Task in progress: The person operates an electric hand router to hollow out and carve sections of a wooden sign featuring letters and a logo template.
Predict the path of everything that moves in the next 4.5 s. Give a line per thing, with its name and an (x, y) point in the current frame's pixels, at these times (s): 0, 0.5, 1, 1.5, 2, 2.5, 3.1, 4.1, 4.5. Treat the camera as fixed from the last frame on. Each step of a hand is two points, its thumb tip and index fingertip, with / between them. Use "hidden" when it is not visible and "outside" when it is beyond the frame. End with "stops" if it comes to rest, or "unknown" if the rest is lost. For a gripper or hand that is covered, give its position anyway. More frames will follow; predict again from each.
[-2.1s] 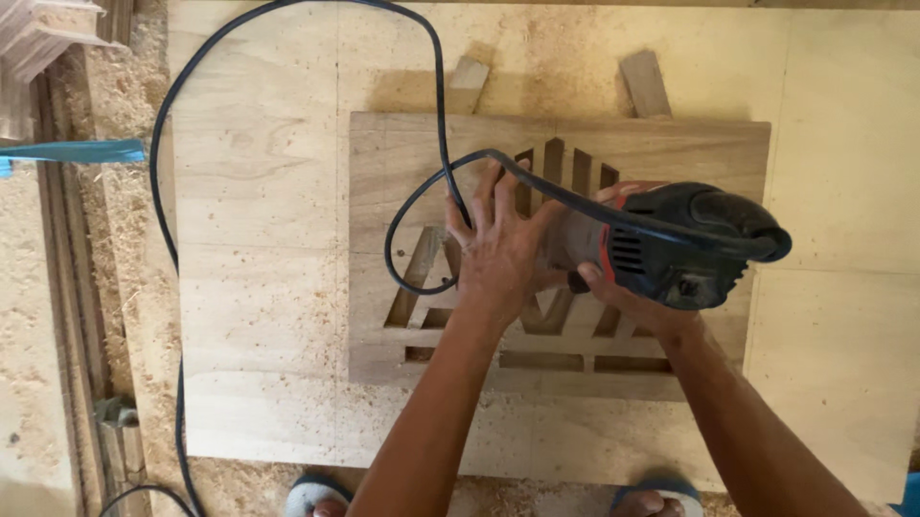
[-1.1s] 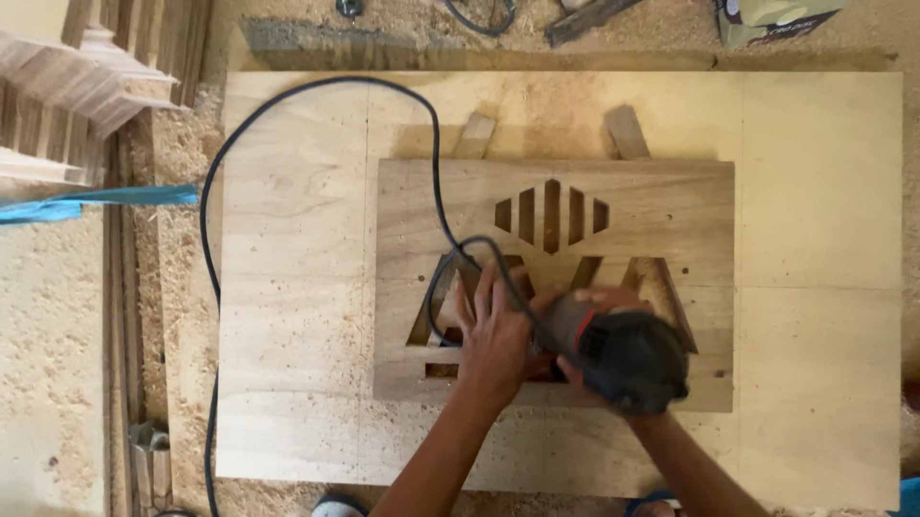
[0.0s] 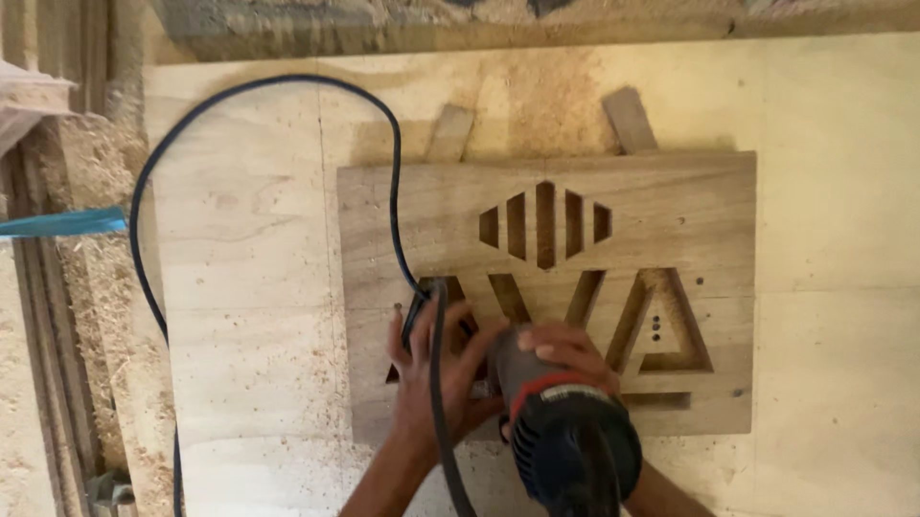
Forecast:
black and red electric hand router: (558, 411) (520, 331) (530, 283) (555, 276) (593, 387) (545, 262) (589, 370) (643, 265) (595, 369)
left hand: (514, 408)/(498, 327) (468, 321)/(468, 257) (478, 287)/(478, 238) (492, 318)/(487, 248) (542, 394)/(522, 322) (494, 310)/(475, 245) (543, 388)/(513, 319) (562, 312)/(551, 236) (536, 366)/(539, 302)
right hand: (502, 428)/(538, 347) (465, 340)/(491, 261) (472, 317)/(491, 239) (498, 312)/(521, 241) (536, 406)/(553, 338) (494, 308)/(505, 237) (538, 379)/(550, 318) (578, 301)/(602, 241) (548, 378)/(581, 319)

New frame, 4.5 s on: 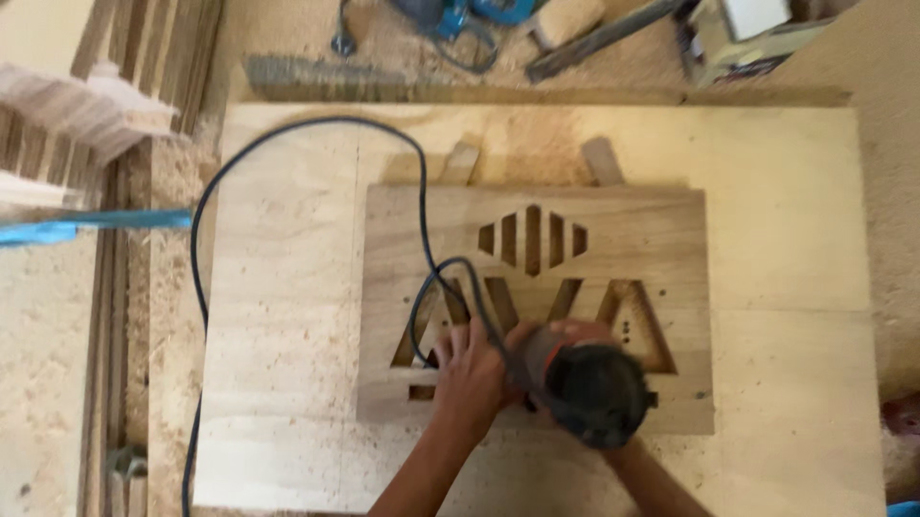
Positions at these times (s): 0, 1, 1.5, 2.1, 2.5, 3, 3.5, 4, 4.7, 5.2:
black and red electric hand router: (578, 381) (666, 295) (651, 281) (694, 243) (744, 239) (717, 308) (699, 353) (671, 401) (642, 421) (667, 355)
left hand: (526, 379)/(530, 317) (568, 337)/(586, 262) (578, 340)/(596, 266) (611, 337)/(608, 254) (625, 352)/(627, 262) (605, 364)/(624, 276) (598, 368)/(619, 287) (576, 387)/(605, 326) (561, 410)/(584, 337) (575, 360)/(598, 289)
right hand: (536, 387)/(566, 334) (603, 313)/(631, 278) (625, 286)/(648, 253) (688, 242)/(701, 210) (702, 257)/(720, 227) (649, 313)/(689, 279) (636, 350)/(673, 310) (606, 385)/(655, 341) (586, 410)/(639, 361) (603, 348)/(654, 299)

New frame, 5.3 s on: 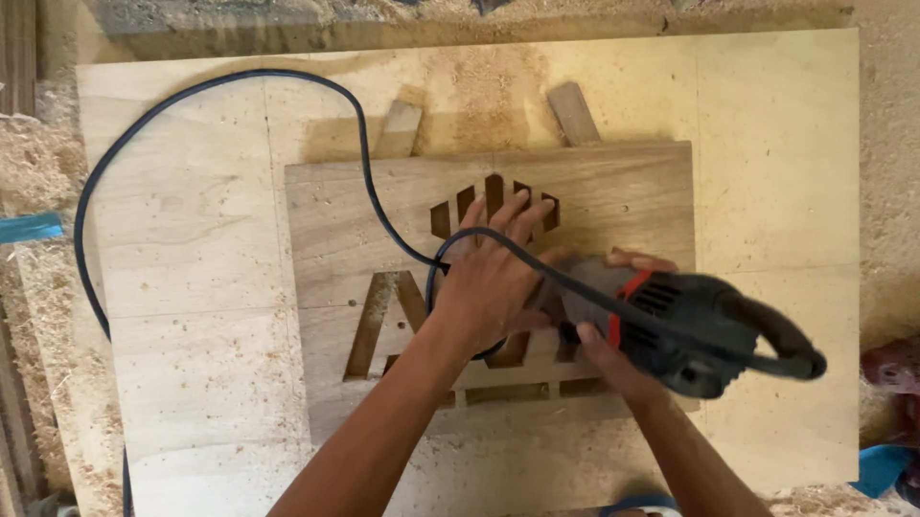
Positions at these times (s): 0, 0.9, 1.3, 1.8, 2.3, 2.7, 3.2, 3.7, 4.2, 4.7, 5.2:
black and red electric hand router: (647, 319) (686, 266) (689, 300) (717, 376) (714, 382) (655, 394) (656, 378) (678, 375) (702, 378) (713, 380) (692, 370)
left hand: (547, 327)/(569, 250) (580, 301)/(603, 214) (585, 313)/(602, 242) (613, 376)/(628, 299) (606, 382)/(622, 309) (562, 383)/(586, 309) (558, 382)/(585, 300) (580, 375)/(601, 297) (596, 379)/(611, 297) (608, 381)/(610, 300) (609, 370)/(597, 291)
right hand: (581, 322)/(634, 266) (614, 279)/(658, 228) (622, 307)/(673, 250) (652, 369)/(708, 320) (642, 373)/(701, 328) (593, 387)/(649, 337) (593, 374)/(647, 323) (612, 370)/(668, 319) (634, 377)/(687, 315) (644, 385)/(693, 327) (639, 377)/(685, 314)

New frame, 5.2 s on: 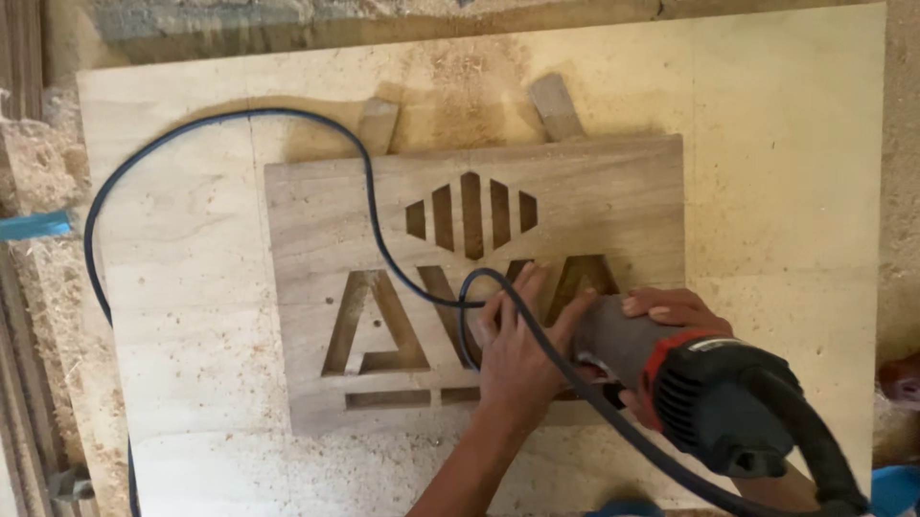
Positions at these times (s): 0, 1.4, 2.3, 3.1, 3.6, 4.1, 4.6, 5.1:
black and red electric hand router: (681, 376) (647, 267) (640, 290) (579, 403) (620, 324) (653, 266) (691, 375) (680, 341)
left hand: (601, 372)/(588, 291) (555, 302)/(559, 218) (563, 323)/(550, 234) (525, 397)/(524, 315) (531, 316)/(549, 246) (569, 308)/(557, 225) (620, 379)/(587, 302) (607, 346)/(580, 274)
right hand: (622, 382)/(670, 318) (582, 291)/(628, 221) (581, 307)/(625, 237) (520, 406)/(563, 346) (550, 335)/(601, 276) (597, 294)/(646, 221) (622, 385)/(658, 314) (616, 347)/(652, 281)

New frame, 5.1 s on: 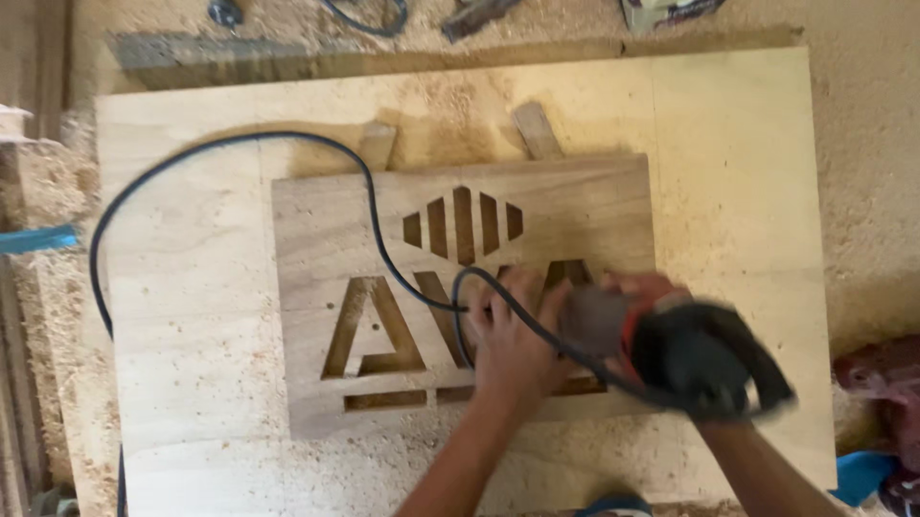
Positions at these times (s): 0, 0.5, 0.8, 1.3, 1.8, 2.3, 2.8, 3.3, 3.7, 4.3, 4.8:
black and red electric hand router: (654, 342) (638, 309) (663, 376) (620, 395) (666, 345) (629, 283) (585, 353) (573, 364) (598, 323) (638, 309) (652, 245)
black power cord: (371, 187) (371, 187) (371, 187) (371, 187) (371, 187) (371, 187) (371, 187) (371, 187) (371, 187) (371, 187) (313, 186)
left hand: (589, 352)/(562, 284) (583, 337)/(556, 265) (594, 384)/(572, 312) (561, 402)/(544, 326) (588, 354)/(572, 279) (559, 320)/(543, 236) (518, 364)/(516, 286) (510, 362)/(517, 294) (514, 345)/(531, 269) (529, 341)/(544, 275) (543, 355)/(542, 261)
right hand: (597, 350)/(626, 286) (590, 324)/(620, 260) (609, 397)/(642, 334) (570, 406)/(605, 345) (607, 365)/(641, 298) (562, 310)/(600, 247) (530, 362)/(566, 306) (526, 369)/(562, 311) (543, 333)/(562, 310) (578, 325)/(617, 285) (611, 267)/(629, 233)

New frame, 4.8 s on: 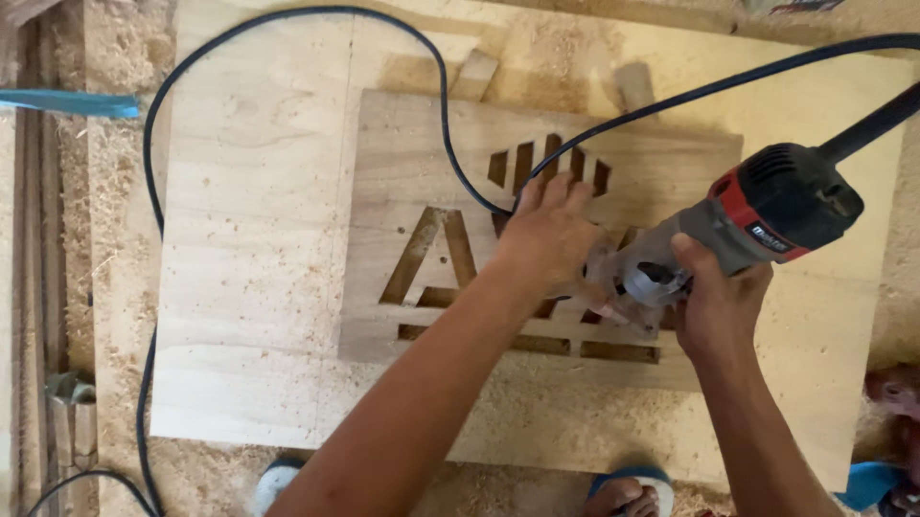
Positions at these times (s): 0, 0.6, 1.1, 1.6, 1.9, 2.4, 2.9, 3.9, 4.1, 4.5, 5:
black and red electric hand router: (733, 230) (849, 385) (809, 388) (889, 414) (815, 401) (798, 397) (758, 408) (708, 429) (693, 430) (655, 420) (682, 412)
black power cord: (444, 89) outside (519, 101) stops
left hand: (596, 322)/(607, 231) (708, 43)/(719, 3) outside outside (650, 442)/(624, 295) (638, 428)/(641, 313) (619, 420)/(621, 313) (610, 417)/(618, 327) (596, 427)/(600, 327) (573, 411)/(574, 322) (596, 408)/(603, 317)
right hand: (684, 246)/(707, 216) (869, 375)/(839, 343) (803, 371)/(800, 326) (819, 405)/(831, 354) (801, 401)/(797, 358) (766, 391)/(774, 350) (699, 392)/(757, 362) (637, 390)/(702, 361) (619, 395)/(686, 366) (581, 393)/(645, 356) (607, 387)/(685, 356)

